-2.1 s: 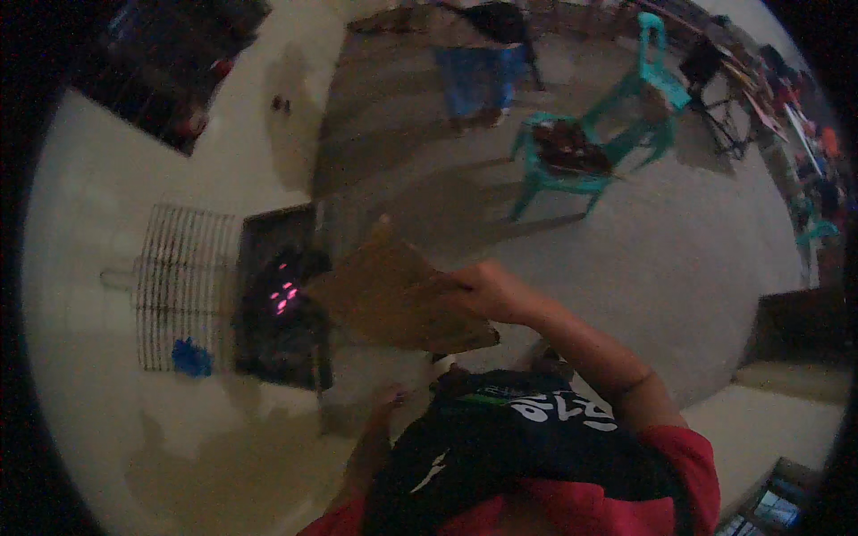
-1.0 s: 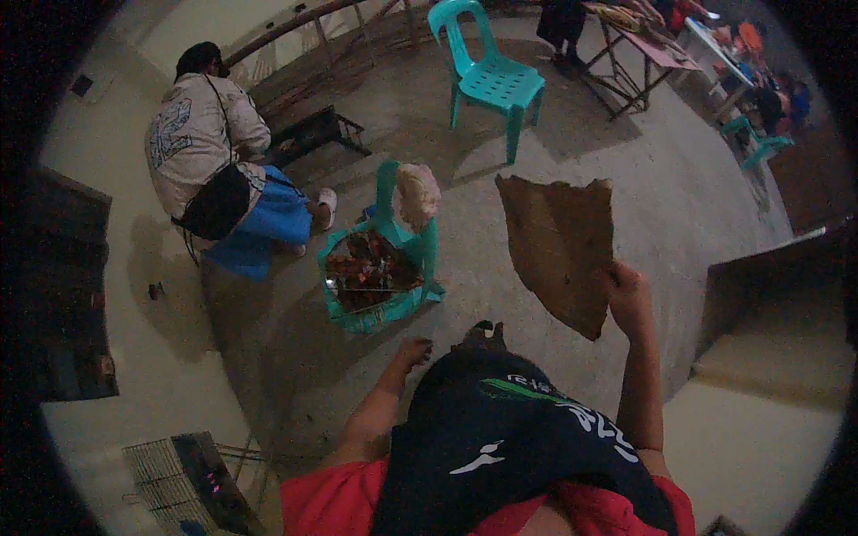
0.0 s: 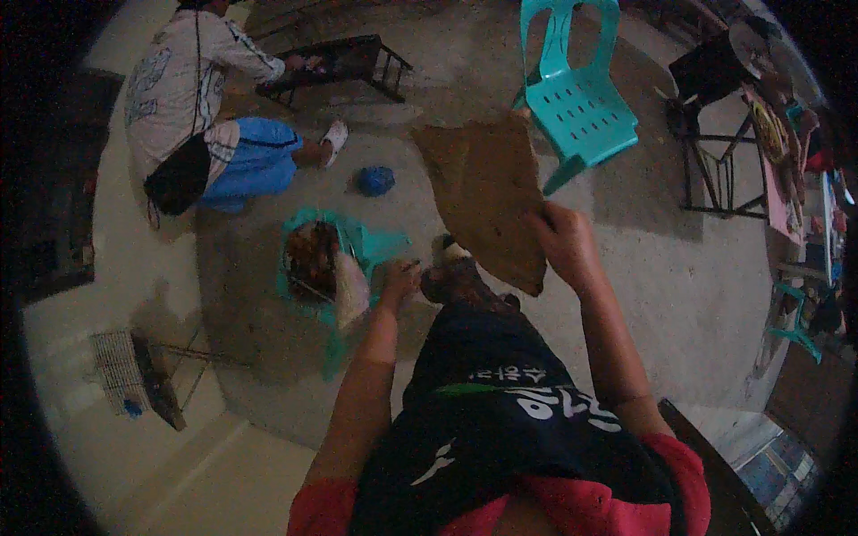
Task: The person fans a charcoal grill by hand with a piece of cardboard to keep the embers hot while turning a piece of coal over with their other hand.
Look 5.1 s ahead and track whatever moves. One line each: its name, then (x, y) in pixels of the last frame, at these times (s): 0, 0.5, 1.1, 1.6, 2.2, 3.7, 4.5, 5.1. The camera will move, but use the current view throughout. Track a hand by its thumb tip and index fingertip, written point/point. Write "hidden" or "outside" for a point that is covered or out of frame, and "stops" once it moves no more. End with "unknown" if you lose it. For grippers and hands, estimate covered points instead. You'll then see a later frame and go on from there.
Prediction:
brown cardboard sheet: (485, 194) (476, 164) (483, 161) (487, 137) (406, 290) (172, 388) (134, 366) (139, 387)
filled blue plastic bag: (374, 180) (374, 180) (374, 180) (407, 194) (399, 325) (241, 471) (208, 439) (220, 423)
left hand: (414, 270)/(415, 264) (378, 195)/(376, 198) (361, 182)/(363, 187) (400, 208)/(398, 214) (406, 356)/(406, 352) (242, 487)/(242, 484) (208, 453)/(210, 451) (217, 431)/(220, 429)
right hand: (534, 219)/(536, 214) (504, 179)/(507, 182) (504, 169)/(506, 171) (518, 145)/(518, 141) (424, 249)/(416, 243) (156, 377)/(156, 367) (131, 370)/(128, 360) (131, 377)/(128, 371)

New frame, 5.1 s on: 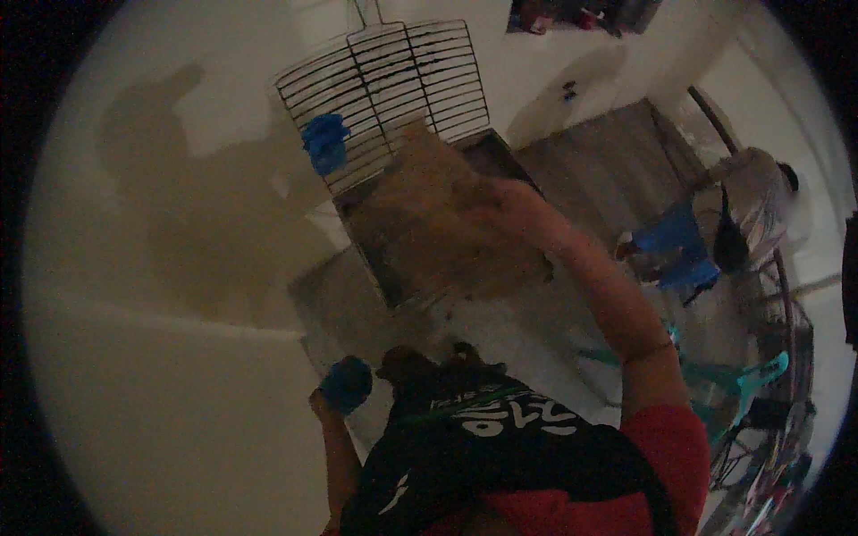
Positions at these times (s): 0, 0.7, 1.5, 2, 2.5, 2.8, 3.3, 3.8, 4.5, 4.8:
brown cardboard sheet: (436, 221) (551, 183) (594, 181) (499, 182) (435, 238) (476, 197) (422, 257) (467, 230) (512, 187) (574, 151)
filled blue plastic bag: (347, 385) (302, 338) (328, 370) (330, 359) (331, 373) (333, 368) (336, 378) (336, 374) (344, 370) (338, 376)
left hand: (326, 387)/(331, 387) (278, 337)/(280, 337) (314, 363)/(309, 367) (308, 350)/(307, 353) (316, 356)/(311, 361) (319, 360)/(311, 365) (320, 363)/(314, 369) (319, 360)/(314, 362) (323, 362)/(322, 367) (320, 357)/(316, 360)
right hand: (485, 200)/(483, 181) (543, 192)/(552, 176) (566, 210)/(571, 199) (517, 200)/(520, 191) (500, 203)/(501, 187) (503, 194)/(505, 179) (481, 215)/(479, 197) (499, 228)/(501, 215) (524, 218)/(528, 203) (552, 192)/(558, 187)

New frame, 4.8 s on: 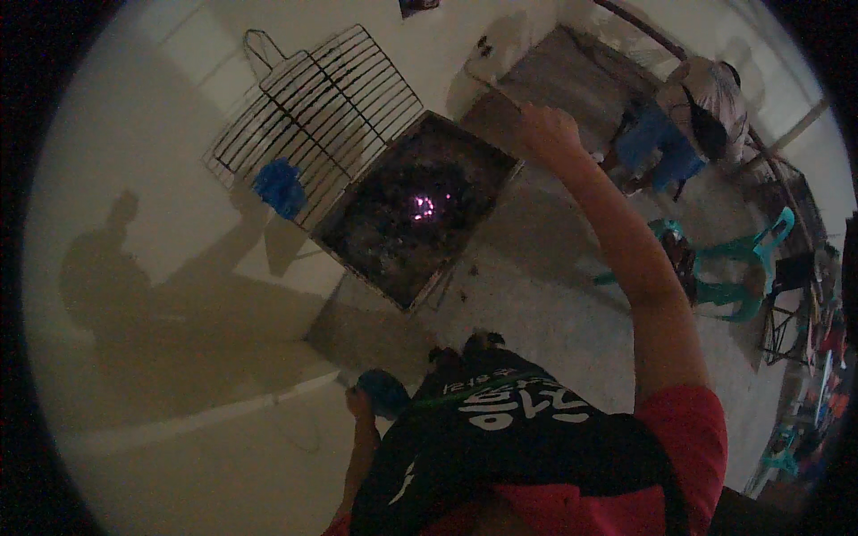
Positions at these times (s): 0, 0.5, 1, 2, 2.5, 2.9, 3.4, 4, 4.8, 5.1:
brown cardboard sheet: (507, 102) (482, 135) (404, 258) (467, 159) (403, 291) (409, 280) (428, 140) (378, 167) (539, 88) (400, 282)
filled blue plastic bag: (383, 394) (387, 398) (390, 392) (393, 393) (391, 393) (390, 393) (390, 394) (392, 401) (391, 403) (388, 419)
left hand: (360, 384)/(357, 389) (366, 394)/(363, 395) (374, 390)/(370, 391) (378, 389)/(375, 390) (373, 390)/(371, 392) (370, 389)/(374, 391) (371, 390)/(368, 391) (376, 399)/(374, 401) (376, 404)/(372, 404) (372, 409)/(368, 408)
right hand: (502, 147)/(506, 139) (488, 167)/(489, 160) (453, 218)/(460, 209) (483, 188)/(491, 183) (435, 242)/(426, 232) (434, 238)/(429, 227) (439, 182)/(447, 168) (392, 192)/(402, 180) (528, 129)/(528, 116) (455, 252)/(446, 227)

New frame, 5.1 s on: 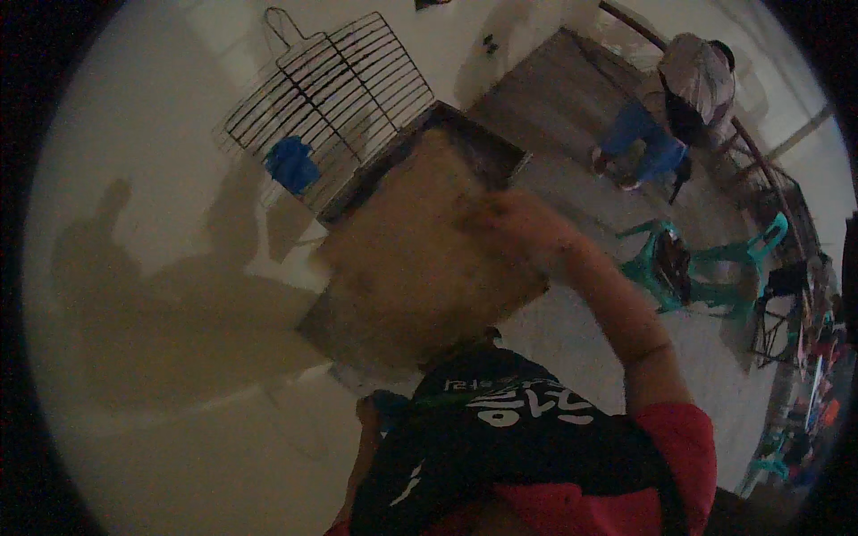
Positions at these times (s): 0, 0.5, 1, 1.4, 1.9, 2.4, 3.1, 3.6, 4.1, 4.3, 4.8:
brown cardboard sheet: (426, 252) (399, 305) (454, 336) (580, 257) (662, 230) (628, 215) (464, 219) (492, 187) (546, 174) (405, 273) (414, 279)
filled blue plastic bag: (389, 406) (386, 394) (391, 418) (423, 445) (416, 428) (383, 410) (367, 389) (372, 395) (373, 375) (371, 400) (379, 398)
left hand: (373, 396)/(369, 395) (367, 379)/(365, 372) (388, 417)/(383, 410) (410, 462)/(405, 455) (403, 444)/(397, 437) (375, 424)/(368, 421) (360, 390)/(356, 389) (363, 391)/(353, 392) (361, 387)/(354, 389) (361, 387)/(353, 386) (365, 380)/(358, 379)
right hand: (486, 223)/(475, 200) (455, 305)/(451, 287) (506, 327)/(500, 314) (580, 261)/(579, 247) (631, 228)/(629, 217) (609, 200)/(610, 191) (509, 235)/(505, 227) (511, 211)/(507, 206) (543, 191)/(537, 190) (466, 242)/(461, 232) (492, 247)/(491, 237)

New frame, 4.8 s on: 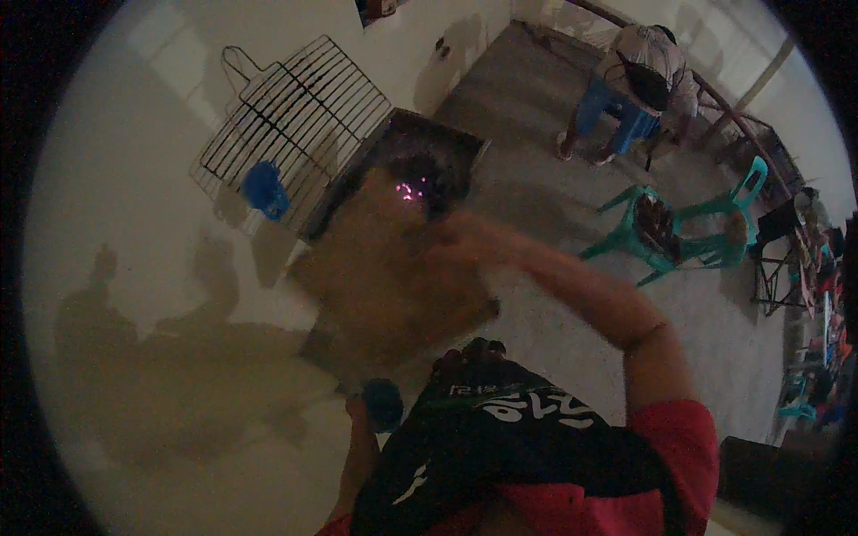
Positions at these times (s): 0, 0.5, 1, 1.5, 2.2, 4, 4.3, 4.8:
brown cardboard sheet: (389, 271) (398, 273) (398, 279) (353, 280) (563, 124) (346, 169) (398, 126) (336, 181)
filled blue plastic bag: (382, 403) (381, 406) (383, 405) (382, 408) (356, 355) (310, 304) stops
left hand: (366, 388)/(360, 389) (367, 400)/(362, 400) (362, 397)/(364, 400) (363, 392)/(362, 390) (339, 353)/(335, 351) (302, 296)/(303, 294) stops
right hand: (456, 228)/(455, 221) (457, 237)/(453, 230) (460, 252)/(454, 240) (421, 245)/(422, 234) (539, 145)/(545, 139) (370, 148)/(389, 146) (392, 130)/(413, 128) (359, 157)/(378, 154)

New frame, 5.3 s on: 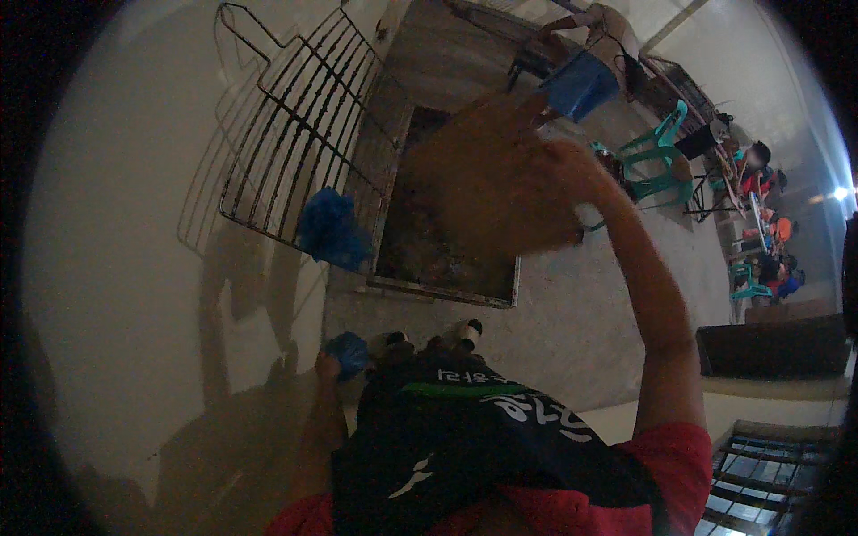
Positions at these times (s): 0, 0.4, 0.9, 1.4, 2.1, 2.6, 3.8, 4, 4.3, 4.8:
brown cardboard sheet: (493, 177) (501, 166) (569, 144) (514, 91) (484, 206) (532, 134) (462, 204) (517, 142) (500, 154) (466, 224)
right hand: (537, 161)/(541, 156) (544, 156)/(548, 149) (563, 140)/(572, 131) (593, 114)/(583, 119) (554, 174)/(551, 166) (540, 168)/(544, 162) (503, 181)/(500, 175) (524, 170)/(525, 162) (520, 179)/(530, 174) (510, 197)/(506, 193)

